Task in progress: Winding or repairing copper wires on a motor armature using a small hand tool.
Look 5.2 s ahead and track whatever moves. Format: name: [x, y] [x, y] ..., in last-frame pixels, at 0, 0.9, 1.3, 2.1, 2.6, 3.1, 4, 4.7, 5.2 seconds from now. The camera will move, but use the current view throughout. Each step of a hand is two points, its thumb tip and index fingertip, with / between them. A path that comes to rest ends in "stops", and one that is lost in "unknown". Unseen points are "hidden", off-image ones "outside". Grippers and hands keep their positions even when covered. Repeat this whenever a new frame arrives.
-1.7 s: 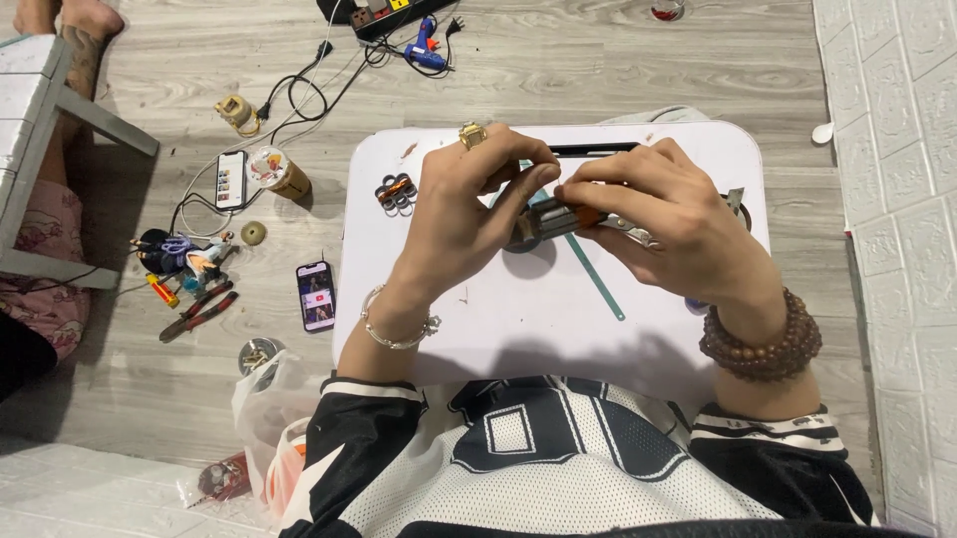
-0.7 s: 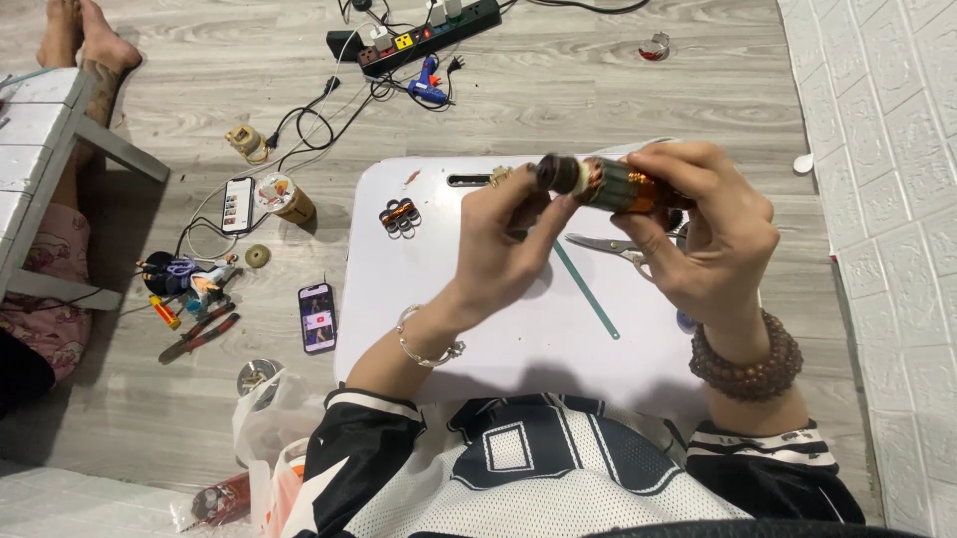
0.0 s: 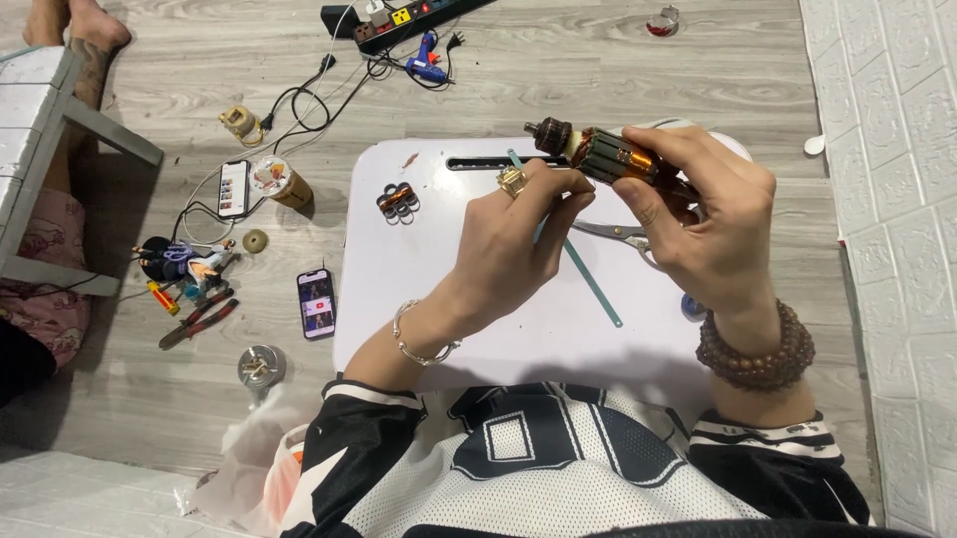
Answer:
copper-wound motor armature: [607, 157] [578, 233] [582, 241] [622, 218] [629, 153] [607, 174] [601, 219] [602, 170] [600, 171]
left hand: [581, 195]/[580, 184] [575, 208]/[571, 205] [576, 209]/[573, 209] [558, 211]/[585, 199] [601, 199]/[594, 190] [597, 199]/[594, 193] [581, 191]/[580, 190] [596, 193]/[592, 163] [579, 199]/[580, 168]
right hand: [614, 179]/[628, 137] [602, 247]/[587, 204] [608, 256]/[595, 209] [635, 237]/[648, 183] [644, 165]/[661, 130] [620, 185]/[630, 156] [623, 221]/[612, 186] [636, 178]/[637, 139] [602, 211]/[645, 157]

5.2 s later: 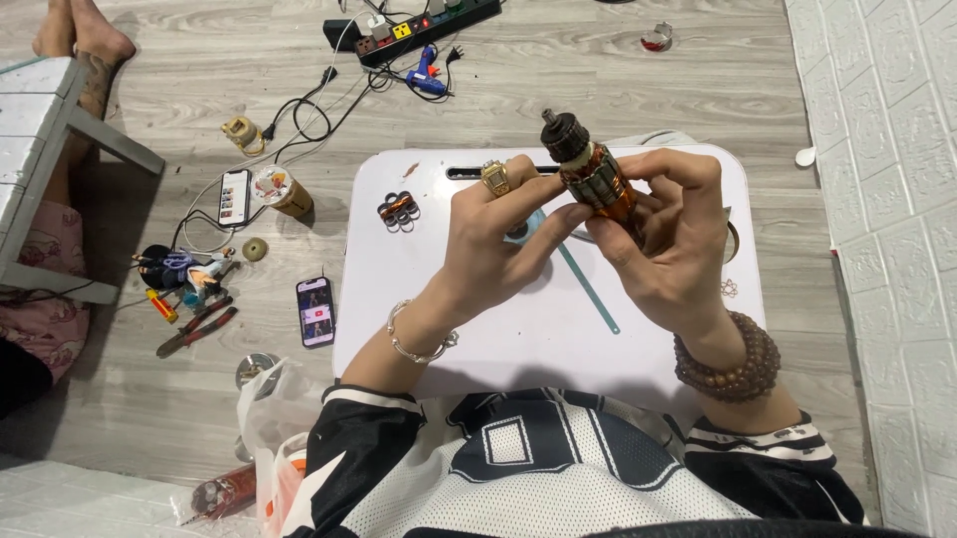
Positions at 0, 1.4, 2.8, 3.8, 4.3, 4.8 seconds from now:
copper-wound motor armature: [598, 181] [594, 181] [595, 189] [610, 196] stops
left hand: [578, 208]/[578, 178] [578, 212]/[583, 186] [579, 217]/[583, 197] [580, 228]/[580, 188] stops
right hand: [600, 220]/[641, 168] [604, 221]/[642, 186] [606, 230]/[650, 185] [630, 216]/[647, 180] [635, 217]/[648, 178] [624, 221]/[643, 178]

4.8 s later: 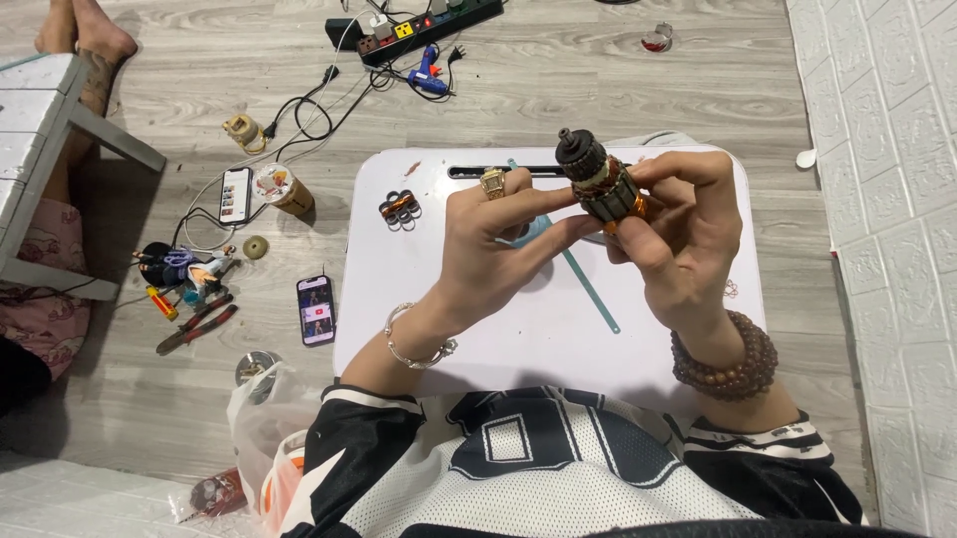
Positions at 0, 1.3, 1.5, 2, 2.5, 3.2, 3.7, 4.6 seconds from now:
copper-wound motor armature: [609, 196] [610, 207] [610, 206] [618, 208] [621, 208] [621, 183] [594, 174] [587, 189]
left hand: [580, 223]/[581, 191] [577, 237]/[579, 209] [578, 239]/[580, 208] [582, 239]/[583, 215] [584, 240]/[584, 219] [576, 213]/[581, 208] [555, 192]/[557, 189] [588, 214]/[560, 204]
right hand: [626, 219]/[646, 176] [651, 226]/[650, 181] [649, 225]/[642, 177] [651, 222]/[636, 182] [651, 225]/[638, 180] [652, 192]/[595, 163] [616, 191]/[598, 146] [579, 214]/[580, 162]

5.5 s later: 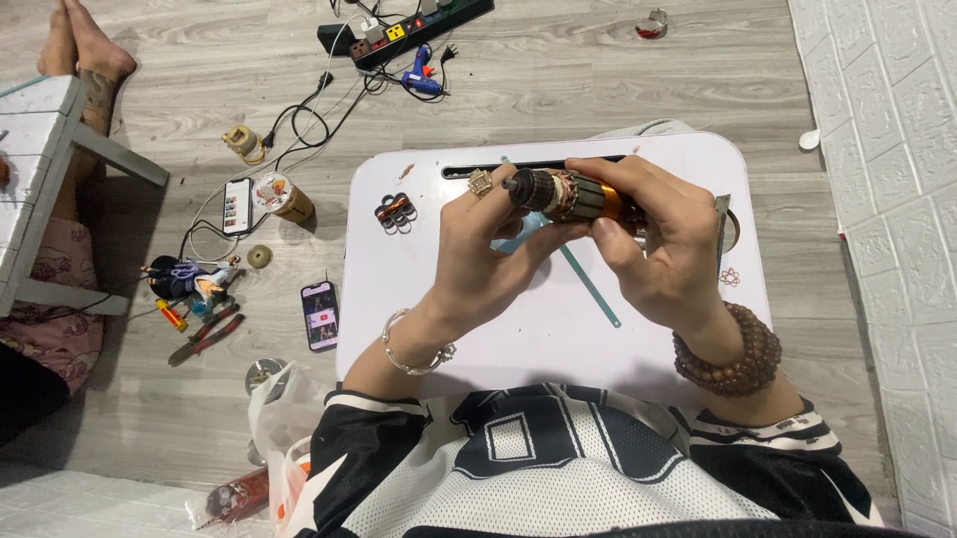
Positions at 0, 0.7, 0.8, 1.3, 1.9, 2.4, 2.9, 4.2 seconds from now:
copper-wound motor armature: [580, 197] [578, 204] [579, 204] [549, 190] [535, 165] [542, 169] [546, 183] [548, 207]
left hand: [580, 224]/[563, 190] [575, 228]/[568, 173] [574, 227]/[570, 171] [547, 209]/[540, 179] [537, 177]/[521, 185] [542, 185]/[519, 196] [544, 208]/[534, 175] [552, 236]/[533, 199]
right hand: [597, 217]/[574, 165] [606, 218]/[577, 166] [605, 219]/[577, 167] [657, 237]/[674, 153] outside [594, 458]/[593, 503] [617, 208]/[626, 132] [559, 231]/[564, 158]

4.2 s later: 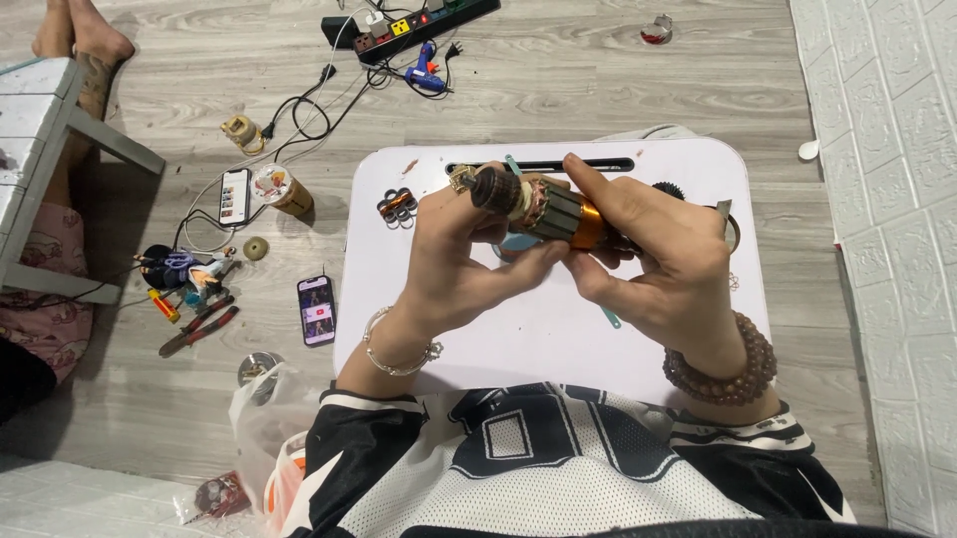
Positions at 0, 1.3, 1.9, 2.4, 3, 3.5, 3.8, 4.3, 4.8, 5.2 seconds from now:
copper-wound motor armature: [558, 212] [569, 223] [559, 213] [577, 227] [597, 176] [627, 165] [632, 160] [600, 153] [560, 157] [565, 163]
left hand: [561, 241]/[542, 204] [566, 253]/[564, 191] [559, 240]/[544, 219] [563, 256]/[546, 225] [550, 201]/[556, 178] [556, 213]/[564, 200] [548, 218]/[561, 210] [547, 208]/[556, 200] [563, 194]/[555, 164] [560, 194]/[553, 160]
right hand: [568, 236]/[577, 163] [589, 248]/[599, 199] [585, 251]/[599, 187] [582, 257]/[566, 194] [620, 199]/[599, 146] [662, 172]/[600, 145] [670, 162]/[589, 145] [638, 155]/[573, 140] [541, 174]/[584, 138] [578, 198]/[588, 137]

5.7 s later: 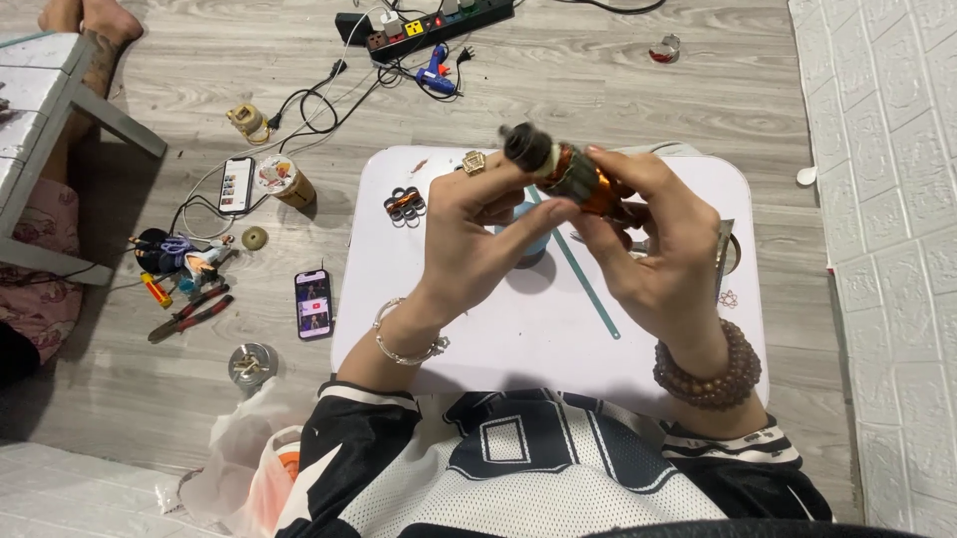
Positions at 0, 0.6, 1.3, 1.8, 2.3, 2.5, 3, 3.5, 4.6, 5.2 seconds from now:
copper-wound motor armature: [574, 176] [589, 189] [588, 196] [591, 197] [586, 190] [583, 195] [595, 184] [604, 176] [580, 173] [574, 222]
left hand: [570, 203]/[571, 164] [585, 214]/[579, 193] [583, 225]/[574, 208] [586, 222]/[583, 200] [593, 213]/[583, 200] [596, 217]/[585, 204] [575, 197]/[585, 177] [562, 175]/[574, 172] [564, 203]/[576, 205] [574, 220]/[573, 218]
right hand: [576, 204]/[595, 151] [579, 218]/[596, 169] [596, 223]/[598, 173] [597, 225]/[604, 172] [582, 217]/[605, 163] [585, 222]/[602, 166] [596, 215]/[611, 158] [609, 207]/[626, 155] [583, 199]/[606, 156] [591, 234]/[586, 190]

